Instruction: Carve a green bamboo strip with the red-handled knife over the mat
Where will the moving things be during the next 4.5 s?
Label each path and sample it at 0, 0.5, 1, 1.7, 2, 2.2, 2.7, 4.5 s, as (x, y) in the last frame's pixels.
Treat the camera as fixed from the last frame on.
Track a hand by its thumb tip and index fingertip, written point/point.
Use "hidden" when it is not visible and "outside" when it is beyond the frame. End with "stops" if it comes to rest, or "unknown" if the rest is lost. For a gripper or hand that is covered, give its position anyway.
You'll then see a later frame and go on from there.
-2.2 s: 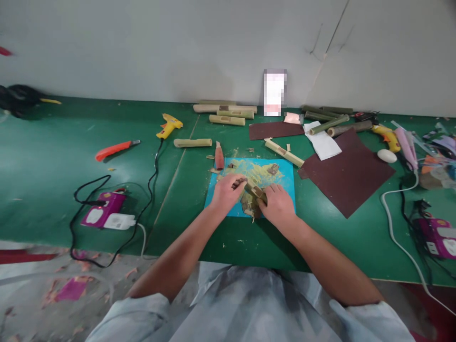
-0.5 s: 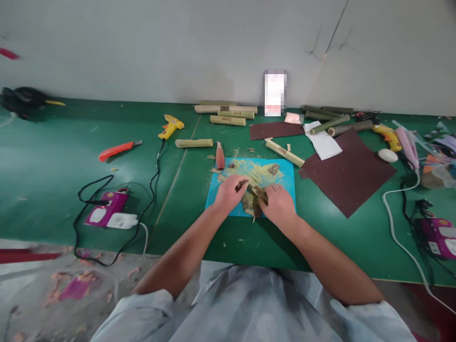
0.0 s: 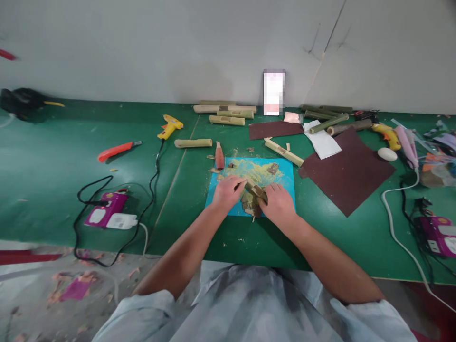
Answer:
left hand: (245, 182)/(247, 181) (249, 185)/(251, 187) (247, 184)/(249, 186) (248, 184)/(249, 187) (248, 184)/(249, 187) (248, 183)/(249, 186) (249, 184)/(249, 188) (253, 189)/(254, 191)

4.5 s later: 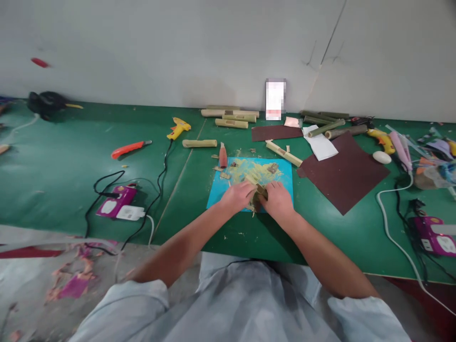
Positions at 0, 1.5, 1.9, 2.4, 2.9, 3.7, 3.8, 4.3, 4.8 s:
dark green bamboo piece: (326, 128) (326, 128) (326, 128) (326, 128) (326, 128) (326, 128) (326, 128) (323, 129) (327, 94)
pale slotted bamboo tube: (260, 192) (266, 159) (244, 147) (246, 149) (246, 152) (273, 148) (278, 152) stops
small brown sandpaper scrap: hidden (236, 176) (224, 171) (225, 172) (226, 174) (237, 179) (242, 181) stops
left hand: (254, 187)/(254, 189) (239, 174)/(242, 174) (227, 167)/(230, 167) (227, 168)/(231, 168) (229, 169)/(233, 168) (240, 177)/(242, 176) (236, 175)/(238, 173) (227, 164)/(222, 158) (225, 165)/(223, 161)
right hand: (262, 194)/(265, 193) (267, 169)/(269, 164) (247, 157)/(249, 154) (248, 159)/(250, 157) (249, 160)/(250, 158) (281, 156)/(284, 154) (284, 151)/(289, 149) (321, 131)/(318, 131) (324, 96)/(327, 94)

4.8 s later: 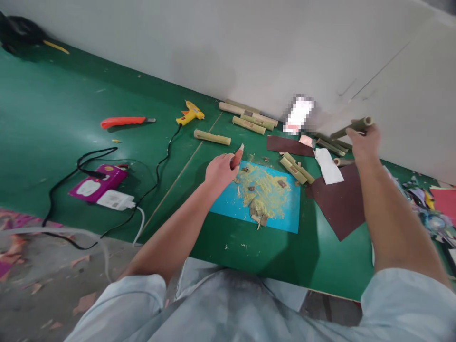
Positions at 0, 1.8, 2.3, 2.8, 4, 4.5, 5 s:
red-handled carving knife: (237, 158) (240, 164) (252, 171) (257, 178) (268, 183) (271, 185) (272, 185)
dark green bamboo piece: (351, 128) (278, 199) (280, 200) (280, 199) (279, 202) (279, 205) (277, 205)
left hand: (235, 167)/(235, 163) (227, 155)/(230, 149) (242, 164)/(241, 157) (244, 168)/(244, 161) (262, 174)/(263, 164) stops
right hand: (348, 129)/(350, 127) (289, 189)/(295, 175) (287, 189)/(294, 175) (289, 189)/(296, 172) (288, 190)/(289, 185) (289, 194)/(284, 188) (284, 195)/(281, 193)

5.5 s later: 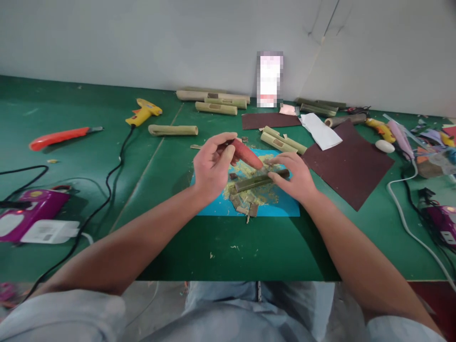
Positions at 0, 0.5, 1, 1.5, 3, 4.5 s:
red-handled carving knife: (247, 155) (248, 152) (238, 156) (242, 169) (246, 174) (248, 170)
dark green bamboo piece: (259, 181) (259, 180) (260, 180) (262, 182) (268, 180) (269, 179)
left hand: (234, 147)/(236, 137) (253, 154)/(251, 146) (250, 164)/(252, 154) (260, 176)/(262, 169) (264, 179)/(269, 175) (269, 173)/(269, 173)
right hand: (270, 172)/(269, 165) (268, 171)/(271, 177) (273, 180)/(273, 167) (272, 183)/(271, 176) stops

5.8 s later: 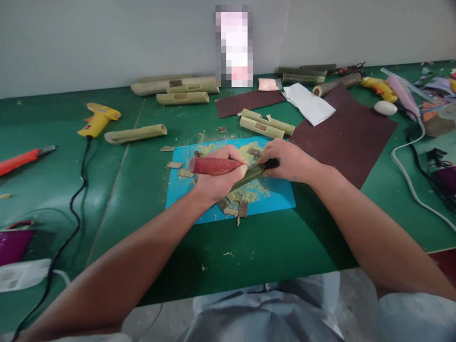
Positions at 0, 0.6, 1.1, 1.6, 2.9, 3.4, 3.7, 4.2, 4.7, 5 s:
left hand: (245, 165)/(243, 169) (245, 165)/(241, 172) (245, 164)/(243, 171) (243, 160)/(241, 167) (246, 168)/(243, 180) (245, 167)/(242, 177) (246, 168)/(243, 177) (253, 169)/(254, 167) stops

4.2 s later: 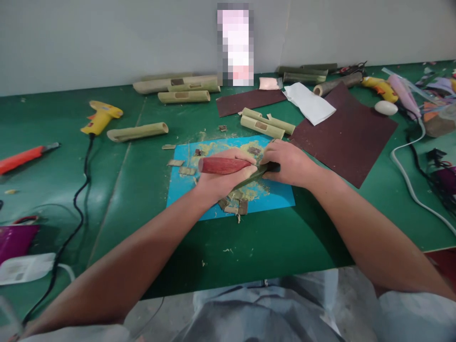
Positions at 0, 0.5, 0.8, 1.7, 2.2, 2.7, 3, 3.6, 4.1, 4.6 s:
red-handled carving knife: (224, 165) (225, 166) (225, 165) (214, 170) (224, 166) (225, 164) (217, 164) (218, 167) (225, 166) (223, 167)
left hand: (253, 167)/(254, 166) (254, 168)/(255, 166) (254, 168)/(255, 166) (246, 167)/(245, 175) (254, 167)/(255, 166) (254, 167)/(256, 168) (248, 166)/(247, 173) (249, 165)/(250, 168) (252, 165)/(255, 167) (250, 167)/(255, 166)

